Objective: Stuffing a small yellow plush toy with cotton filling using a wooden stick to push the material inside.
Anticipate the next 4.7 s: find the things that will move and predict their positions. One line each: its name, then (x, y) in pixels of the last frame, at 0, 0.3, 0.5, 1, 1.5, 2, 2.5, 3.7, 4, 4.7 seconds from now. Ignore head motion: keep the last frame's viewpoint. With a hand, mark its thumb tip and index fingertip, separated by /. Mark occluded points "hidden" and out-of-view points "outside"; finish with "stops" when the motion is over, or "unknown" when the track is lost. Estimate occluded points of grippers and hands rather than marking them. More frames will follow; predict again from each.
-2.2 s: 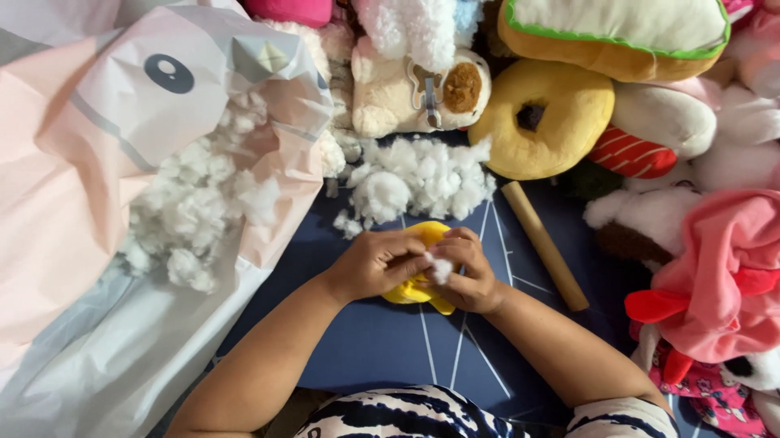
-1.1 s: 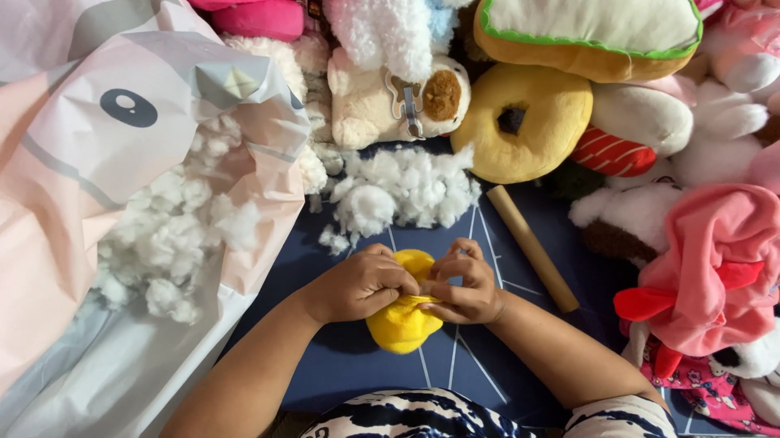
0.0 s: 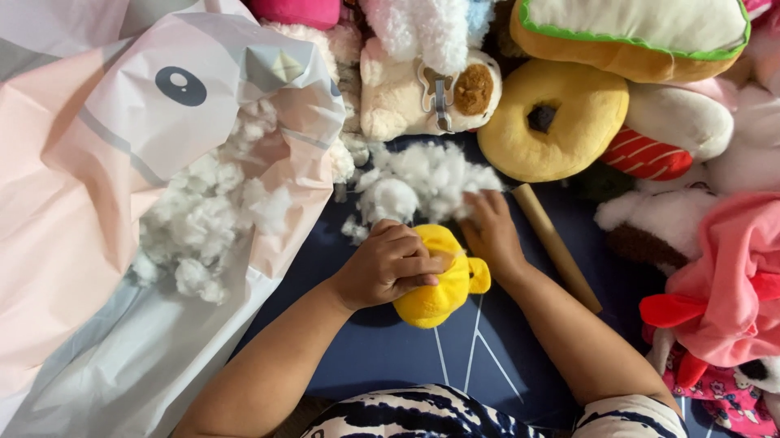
small yellow plush toy: (435, 277) (427, 301) (414, 298) (428, 314) (441, 321) (448, 301) (450, 317) (434, 273) (430, 296) (435, 300)
clump of white cotton filling: (457, 185) (439, 222) (433, 223) (454, 244) (432, 258) (452, 229) (450, 245) (425, 224) (426, 239) (430, 235)
left hand: (438, 282)/(444, 270) (441, 288)/(446, 275) (432, 271)/(435, 260) (447, 288)/(448, 258) (433, 260)/(420, 270) (445, 269)/(438, 257) (433, 263)/(432, 245) (422, 233)/(433, 226) (433, 251)/(423, 244) (438, 263)/(447, 243)
right hand: (463, 220)/(462, 197) (457, 264)/(448, 233) (424, 309)/(432, 266) (447, 327)/(456, 301) (450, 279)/(456, 271) (472, 251)/(477, 261) (482, 278)/(470, 276) (451, 245)/(463, 244) (446, 263)/(461, 263) (440, 267)/(460, 269)

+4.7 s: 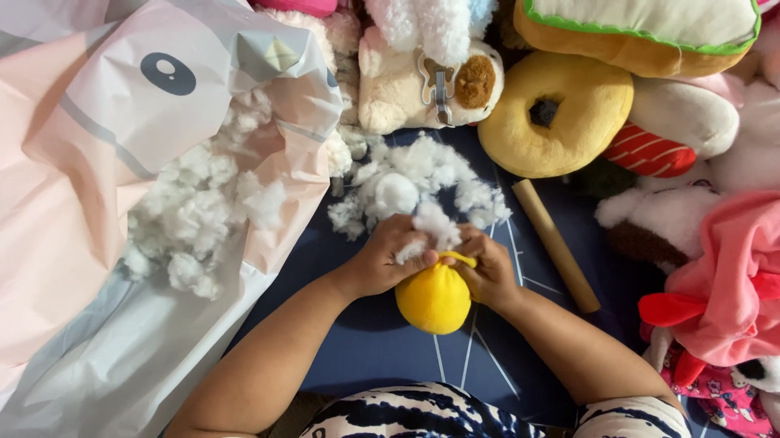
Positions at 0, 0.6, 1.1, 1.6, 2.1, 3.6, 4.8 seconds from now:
small yellow plush toy: (434, 296) (433, 282) (433, 289) (439, 290) (436, 278) (426, 267) (426, 272)
clump of white cotton filling: (430, 230) (456, 250) (437, 243) (453, 254) (447, 232) (432, 218) (433, 234)
left hand: (438, 258)/(447, 238) (432, 252)/(435, 259) (427, 257)/(424, 240) (433, 294)/(447, 261) (436, 273)/(439, 247) (425, 235)/(414, 244) (426, 252)/(412, 259)
right hand: (440, 262)/(460, 264) (451, 285)/(469, 293) (448, 281)/(459, 284) (454, 298)/(471, 304) (450, 271)/(467, 273) (445, 232)/(455, 233) (432, 295)/(452, 243)

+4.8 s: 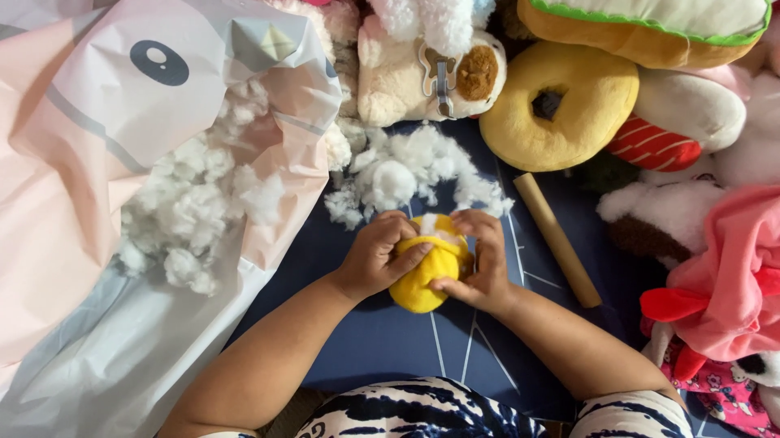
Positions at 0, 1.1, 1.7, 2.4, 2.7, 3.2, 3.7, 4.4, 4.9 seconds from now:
small yellow plush toy: (427, 266) (415, 261) (407, 265) (423, 228) (440, 236) (433, 220) (421, 214) (431, 215) (430, 225)
left hand: (427, 247)/(412, 254) (405, 209)/(412, 206) (422, 221)/(416, 217) (400, 210)/(402, 170) (445, 283)/(423, 178) (421, 243)/(413, 188) (405, 205)/(402, 184) (424, 238)/(408, 177) (423, 240)/(408, 180)
right hand: (433, 291)/(453, 237) (423, 305)/(435, 221) (415, 285)/(418, 234) (457, 231)/(458, 193) (469, 227)/(459, 190) (485, 229)/(477, 198) (454, 233)/(469, 191) (432, 268)/(469, 187) (439, 256)/(457, 191)

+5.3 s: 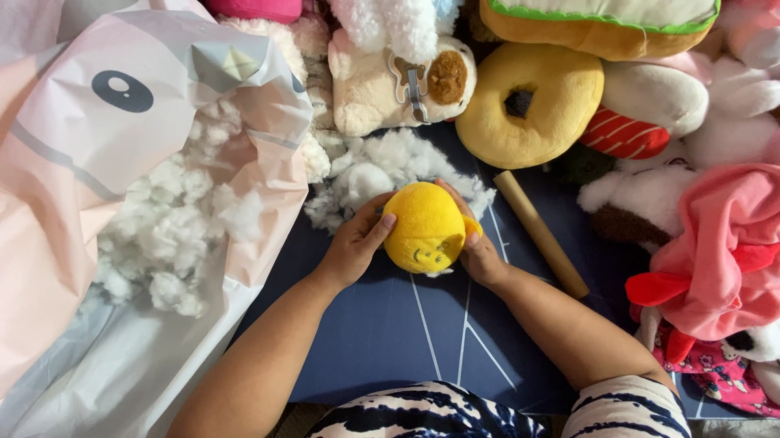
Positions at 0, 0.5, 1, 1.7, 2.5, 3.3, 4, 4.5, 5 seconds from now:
small yellow plush toy: (425, 227) (411, 246) (402, 228) (428, 308) (415, 261) (424, 255) (419, 278) stops
left hand: (393, 215)/(395, 188) (398, 224)/(401, 190) (369, 197)/(388, 179) (420, 251)/(406, 264) (395, 230)/(417, 215) (397, 236)/(395, 209) (405, 252)/(389, 236) stops
right hand: (463, 235)/(437, 181) (443, 239)/(428, 196) (480, 215)/(451, 186) (434, 223)/(437, 199) (440, 220)/(437, 214) (458, 218)/(439, 213) (460, 245)/(430, 228) stops

